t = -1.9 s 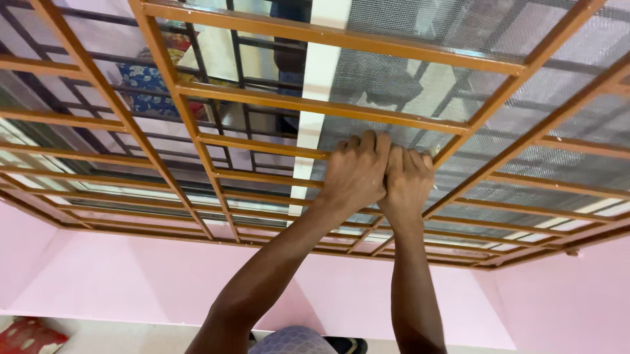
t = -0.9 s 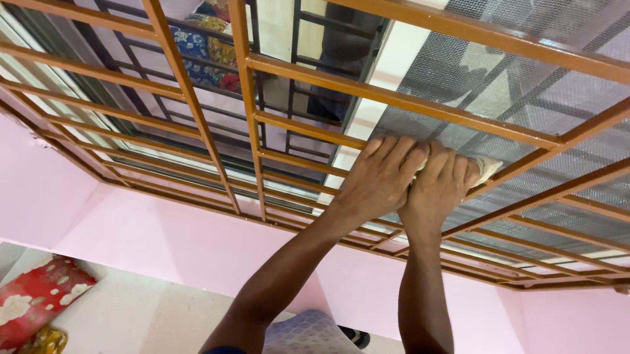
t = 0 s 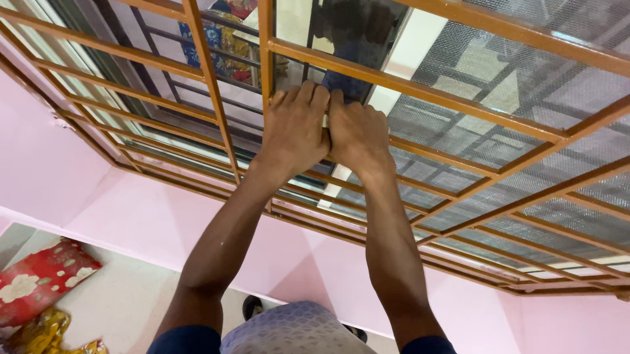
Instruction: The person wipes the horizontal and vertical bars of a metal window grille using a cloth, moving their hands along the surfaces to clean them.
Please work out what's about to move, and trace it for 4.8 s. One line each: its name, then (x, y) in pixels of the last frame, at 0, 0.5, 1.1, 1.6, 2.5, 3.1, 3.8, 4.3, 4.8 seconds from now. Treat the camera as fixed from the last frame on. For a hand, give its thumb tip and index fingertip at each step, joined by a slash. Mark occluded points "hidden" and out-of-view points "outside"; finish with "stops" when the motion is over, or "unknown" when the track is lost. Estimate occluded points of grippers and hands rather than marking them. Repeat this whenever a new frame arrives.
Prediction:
cream cleaning cloth: (326, 121) (324, 117) (316, 125) (319, 130) (319, 157) (294, 155) (457, 195) (513, 206) (512, 206)
left hand: (318, 128)/(321, 104) (318, 116)/(321, 94) (309, 125)/(315, 100) (316, 126)/(312, 112) (315, 163)/(316, 138) (304, 178)/(291, 145) (441, 217)/(452, 173) (493, 213)/(496, 198) (491, 206)/(502, 185)
right hand: (333, 135)/(339, 107) (330, 129)/(332, 93) (324, 119)/(326, 112) (323, 132)/(320, 100) (330, 167)/(322, 144) (300, 165)/(296, 148) (453, 197)/(465, 190) (512, 212)/(525, 209) (507, 209)/(517, 213)

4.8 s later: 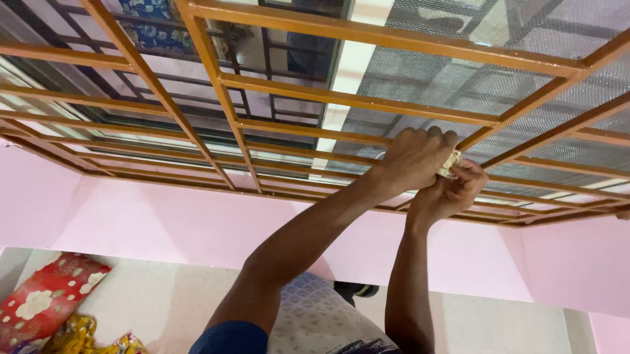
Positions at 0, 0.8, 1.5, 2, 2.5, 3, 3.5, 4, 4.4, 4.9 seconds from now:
cream cleaning cloth: (449, 164) (166, 129) (165, 153) (197, 147) (270, 155) (403, 193) (404, 207) (342, 189) (255, 163) (234, 154)
left hand: (430, 166)/(439, 143) (179, 146)/(161, 122) (189, 171)/(169, 147) (214, 177)/(205, 163) (276, 178)/(274, 166) (384, 198)/(394, 180) (395, 203)/(403, 183) (336, 188)/(341, 167) (260, 180)/(254, 153) (235, 174)/(225, 149)
right hand: (445, 168)/(453, 171) (186, 151)/(179, 130) (169, 171)/(160, 153) (214, 172)/(209, 142) (276, 182)/(277, 160) (399, 202)/(399, 192) (400, 208)/(408, 191) (345, 204)/(344, 177) (262, 188)/(255, 167) (237, 189)/(228, 163)

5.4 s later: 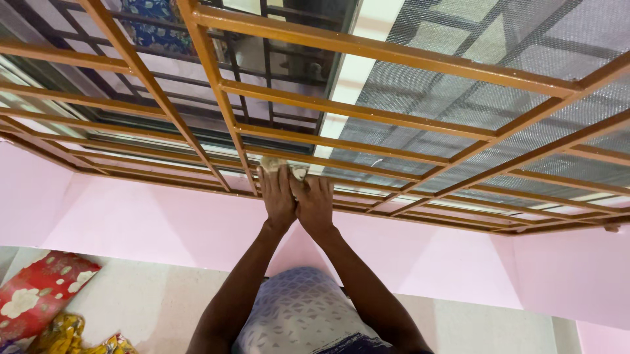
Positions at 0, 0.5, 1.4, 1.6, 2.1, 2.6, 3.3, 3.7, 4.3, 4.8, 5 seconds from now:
cream cleaning cloth: (288, 171) (418, 197) (298, 189) (256, 180) (289, 187) (416, 200) (397, 194) hidden hidden hidden hidden
left hand: (300, 184)/(283, 162) (405, 197)/(405, 185) (295, 204)/(293, 170) (256, 200)/(249, 169) (289, 192)/(281, 166) (406, 200)/(405, 182) (384, 199)/(391, 178) (295, 183)/(297, 160) (284, 182)/(277, 156) (348, 192)/(352, 168) (367, 194)/(375, 171)
right hand: (301, 193)/(290, 176) (410, 216)/(412, 194) (301, 208)/(299, 178) (256, 204)/(254, 181) (292, 194)/(289, 178) (424, 209)/(426, 197) (401, 202)/(406, 187) (298, 185)/(298, 167) (283, 182)/(282, 162) (354, 190)/(358, 171) (373, 198)/(379, 176)

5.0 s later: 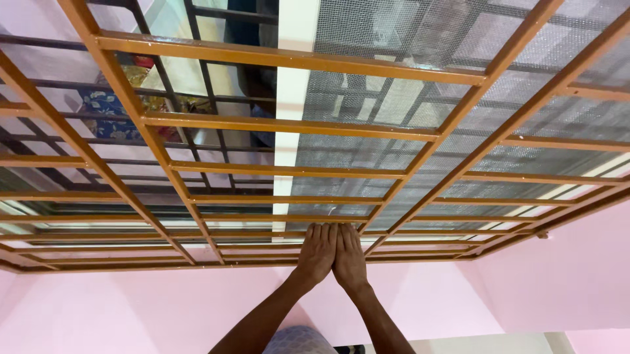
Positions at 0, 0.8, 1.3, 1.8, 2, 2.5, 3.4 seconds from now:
cream cleaning cloth: hidden (297, 228) (269, 239) (243, 249) (234, 252) (250, 255) (289, 253)
left hand: (330, 244)/(333, 220) (285, 255)/(283, 225) (224, 248)/(217, 223) (253, 248)/(237, 237) (248, 245)/(241, 234) (257, 249)/(261, 236) (299, 235)/(304, 225)
right hand: (337, 247)/(338, 224) (289, 250)/(287, 227) (231, 240)/(231, 227) (256, 243)/(253, 239) (252, 246)/(252, 239) (255, 249)/(266, 228) (290, 234)/(301, 222)

